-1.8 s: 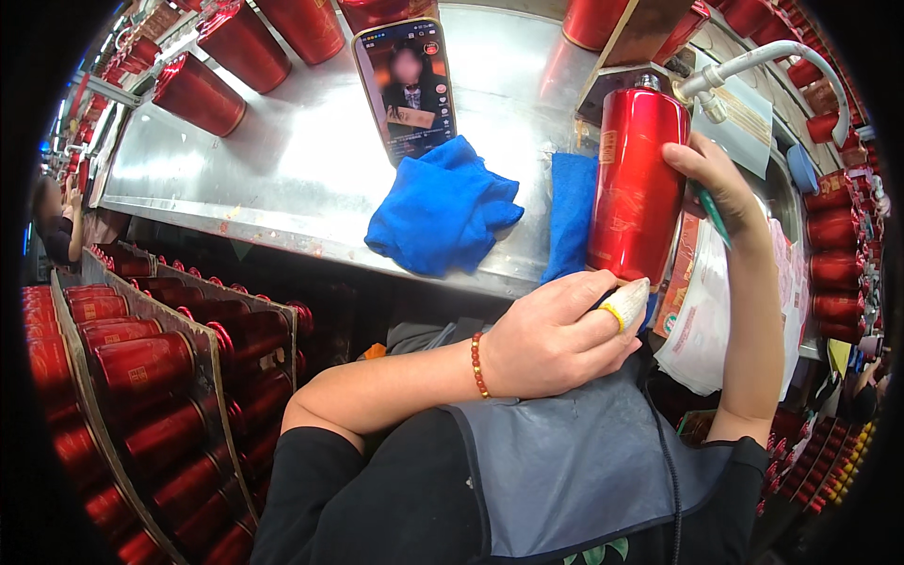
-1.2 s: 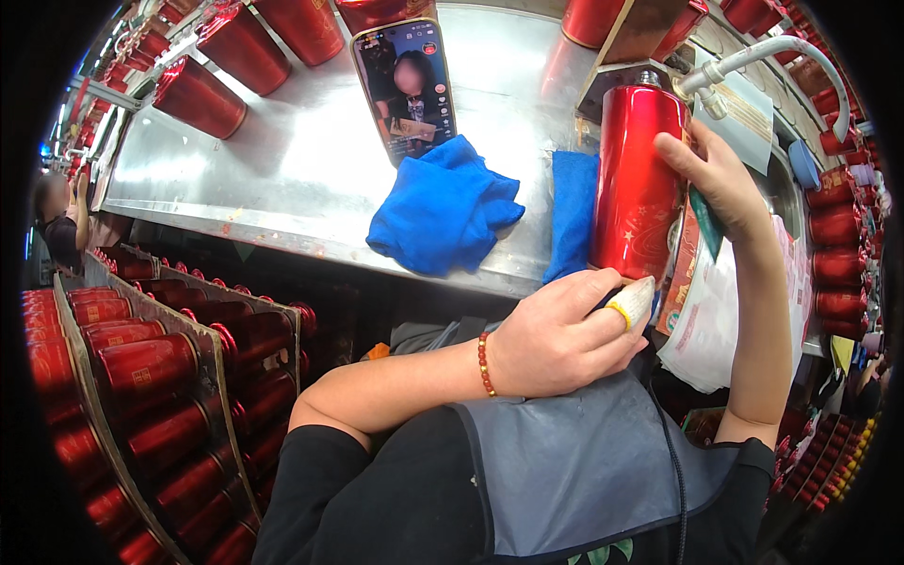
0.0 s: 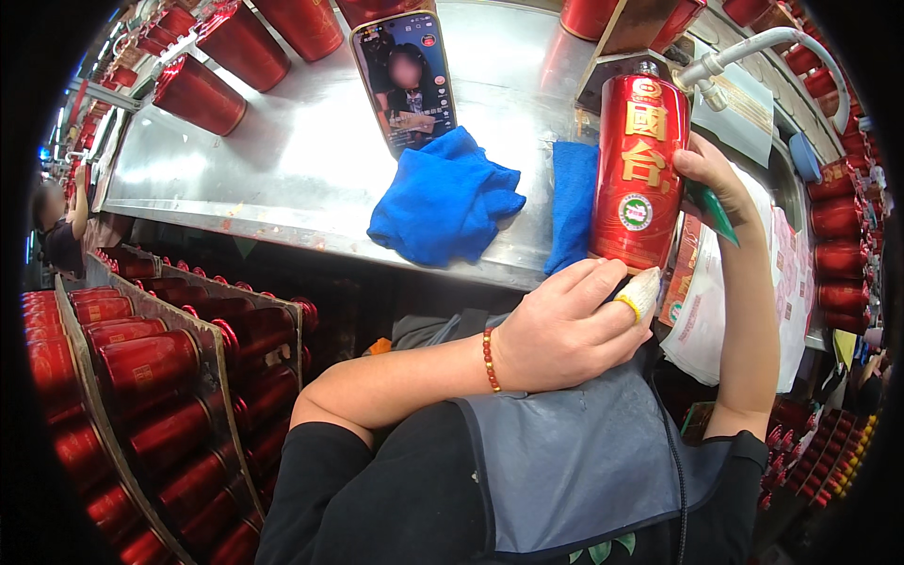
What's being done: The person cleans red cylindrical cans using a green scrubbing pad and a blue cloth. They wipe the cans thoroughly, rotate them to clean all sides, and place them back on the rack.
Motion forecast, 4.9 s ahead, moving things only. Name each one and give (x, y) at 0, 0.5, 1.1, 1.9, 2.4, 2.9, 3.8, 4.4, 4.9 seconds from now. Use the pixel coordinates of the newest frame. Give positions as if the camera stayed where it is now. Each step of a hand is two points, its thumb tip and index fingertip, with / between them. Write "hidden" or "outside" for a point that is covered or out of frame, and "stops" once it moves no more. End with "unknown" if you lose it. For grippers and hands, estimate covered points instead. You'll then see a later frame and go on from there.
red bottle with gold rim and lettering: (640, 169) (633, 169) (626, 175) (632, 171) (621, 174) (634, 175) (630, 179) stops
green scraper pad: (715, 213) (707, 209) (714, 220) (689, 213) (699, 219) (677, 232) (679, 247) (653, 349) (667, 340)
left hand: (634, 329)/(648, 307) (636, 326)/(653, 301) (579, 258)/(580, 189) (591, 285)/(621, 262) (569, 259)/(571, 203) (589, 296)/(617, 287) (596, 262)/(590, 162) (602, 265)/(572, 167) (615, 286)/(578, 149)
right hand: (671, 149)/(646, 138) (651, 140)/(642, 140) (680, 155)/(644, 132) (654, 143)/(631, 124) (666, 161)/(634, 142) (638, 155)/(645, 84) (648, 177)/(663, 113) (631, 277)/(647, 207) (654, 263)/(643, 211)

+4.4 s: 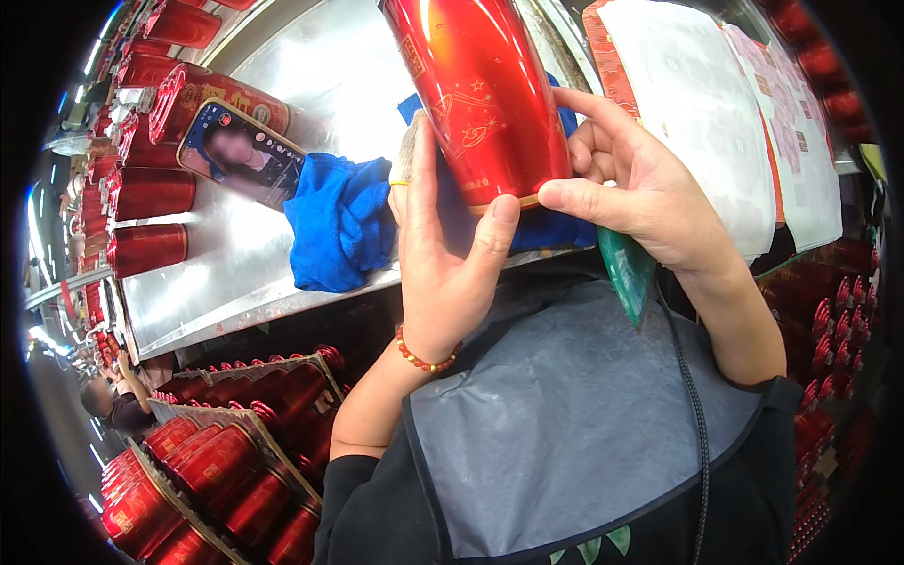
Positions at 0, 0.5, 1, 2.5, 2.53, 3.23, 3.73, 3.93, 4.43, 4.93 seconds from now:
red bottle with gold rim and lettering: (480, 92) (476, 93) (475, 96) (497, 92) (496, 92) (502, 86) (507, 81) (512, 82) stops
green scraper pad: (627, 271) (640, 254) (630, 258) (642, 262) (642, 263) (652, 259) (661, 252) (665, 251) (661, 251) (657, 257)
left hand: (512, 203)/(421, 120) (542, 217)/(405, 103) (527, 216)/(408, 100) unknown
right hand: (547, 201)/(545, 103) (561, 173)/(543, 111) (556, 177)/(533, 114) (559, 193)/(553, 111) (560, 192)/(553, 111) (570, 189)/(565, 105) (582, 188)/(572, 102) (585, 188)/(574, 102) (581, 185)/(573, 99) (576, 190)/(570, 104)

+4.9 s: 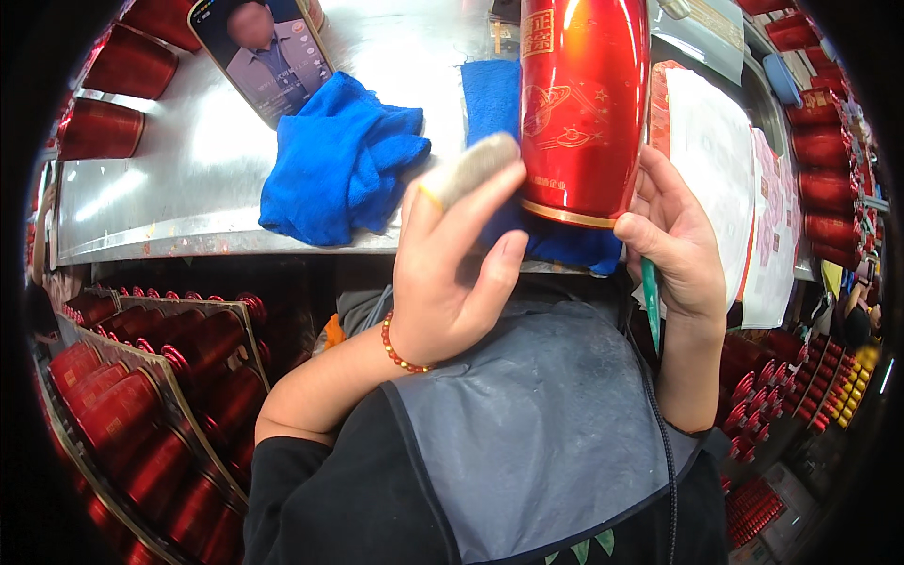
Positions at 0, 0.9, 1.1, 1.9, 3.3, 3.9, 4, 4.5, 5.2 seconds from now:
red bottle with gold rim and lettering: (583, 102) (561, 95) (575, 96) (578, 96) (573, 90) (565, 95) (566, 90) (524, 55) (612, 267)
green scraper pad: (651, 301) (647, 145) (654, 163) (666, 126) (670, 145) (637, 134) (644, 129) (573, 112) (715, 245)
left hand: (516, 239)/(513, 165) (481, 258)/(527, 238) (498, 259)/(555, 240) (498, 258)/(542, 239) (527, 208)/(551, 166) (524, 248)/(560, 239) (529, 249)/(565, 239) (541, 232)/(588, 199) (414, 354)/(501, 108)
right hand: (608, 220)/(614, 138) (575, 75)/(556, 27) (580, 97)/(578, 4) (607, 63)/outside (620, 68)/(580, 5) (568, 28)/(549, 3) (564, 30)/outside (512, 11)/(551, 26) (772, 137)/(687, 118)

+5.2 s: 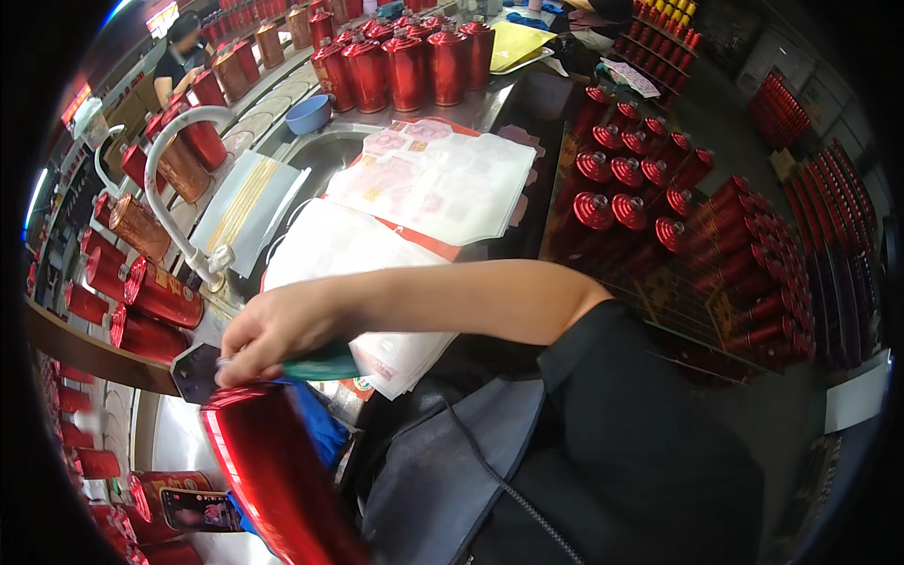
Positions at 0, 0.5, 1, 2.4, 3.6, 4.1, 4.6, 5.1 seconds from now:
red bottle with gold rim and lettering: (280, 473) (666, 90) (673, 155) hidden hidden hidden hidden hidden
red embossed bottle: hidden hidden hidden hidden (116, 169) (222, 389) (279, 403) (265, 403)
green scraper pad: (322, 366) (725, 142) (684, 164) (255, 43) (132, 128) (231, 290) (301, 333) (313, 263)
left hand: (306, 545)/(248, 453) (355, 482)/(301, 360) (277, 467)/(256, 402) (277, 477)/(252, 463) (302, 472)/(269, 457) (259, 386)/(152, 380) (253, 391)/(232, 384) (242, 399)/(221, 386)
right hand: (221, 385)/(243, 386) (707, 66)/(715, 69) (684, 136)/(696, 138) (199, 48)/(207, 47) (86, 165)/(90, 141) (158, 340)/(181, 312) (231, 372)/(245, 353) (251, 284)/(253, 274)

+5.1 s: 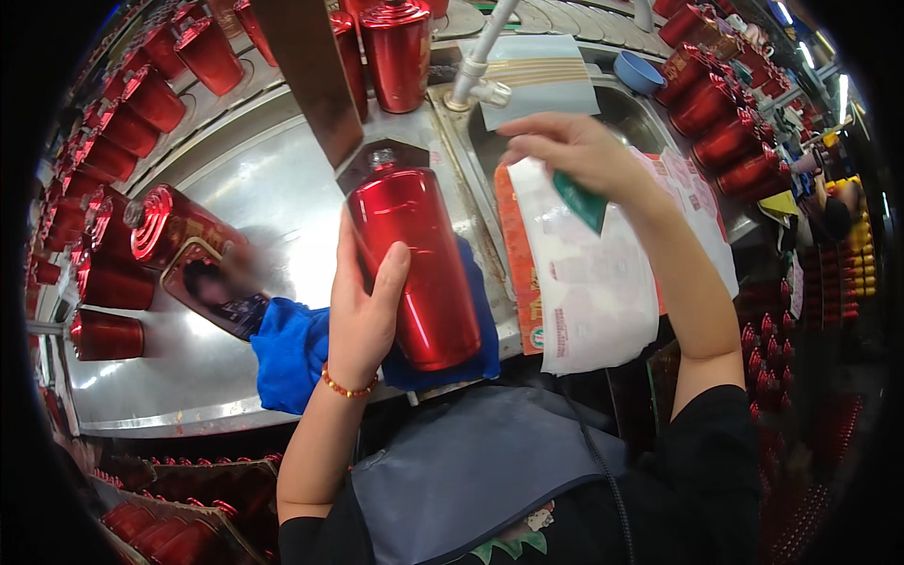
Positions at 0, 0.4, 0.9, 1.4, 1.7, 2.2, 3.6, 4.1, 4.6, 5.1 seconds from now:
green scraper pad: (581, 201) (597, 190) (617, 186) (674, 224) (661, 249) (762, 447) (602, 156) (661, 185) (543, 342) (496, 281)
thin white cover sheet: (586, 268) (589, 263) (588, 260) (592, 263) (597, 268) (697, 447) hidden hidden hidden hidden
pink decal with gold characters: hidden hidden hidden (572, 164) (572, 164) (572, 164) (585, 177) (591, 139) (474, 330) (440, 268)
left hand: (403, 244)/(371, 197) (396, 264)/(356, 216) (394, 264)/(355, 216) (394, 266)/(355, 218) (392, 257)/(359, 211) (376, 245)/(363, 204) (404, 275)/(358, 218) (434, 283)/(365, 214) (367, 251)/(370, 211) (455, 320)/(364, 221)
right hand: (514, 151)/(503, 136) (565, 153)/(559, 148) (582, 150)/(576, 148) (617, 195)/(617, 193) (616, 224)/(607, 201) (736, 409)/(718, 400) (561, 159)/(559, 151) (625, 118)/(620, 114) (491, 283)/(483, 269) (436, 222)/(437, 206)

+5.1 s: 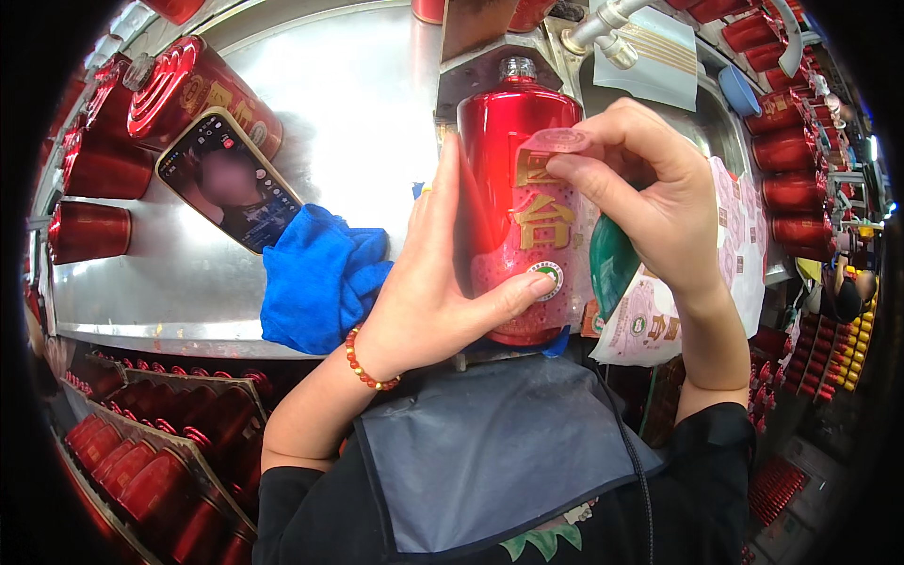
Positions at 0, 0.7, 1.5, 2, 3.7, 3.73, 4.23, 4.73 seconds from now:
green scraper pad: (612, 261) (612, 259) (639, 276) (606, 354) (596, 345) (596, 344) (595, 345) (598, 336)
pink decal with gold characters: (544, 223) (541, 215) (539, 215) (539, 214) (539, 201) (537, 201) (536, 202) (540, 194)
left hand: (532, 284)/(449, 136) (532, 290)/(445, 141) (477, 253)/(451, 167) (480, 262)/(461, 183) (488, 247)/(463, 173) (487, 247)/(463, 174) (483, 245)/(466, 174) (471, 215)/(469, 169)
right hand: (560, 169)/(566, 151) (553, 153)/(558, 138) (602, 173)/(604, 118) (552, 290)/(570, 185) (552, 278)/(579, 279) (552, 281)/(581, 278) (551, 294)/(574, 277) (549, 289)/(563, 250)

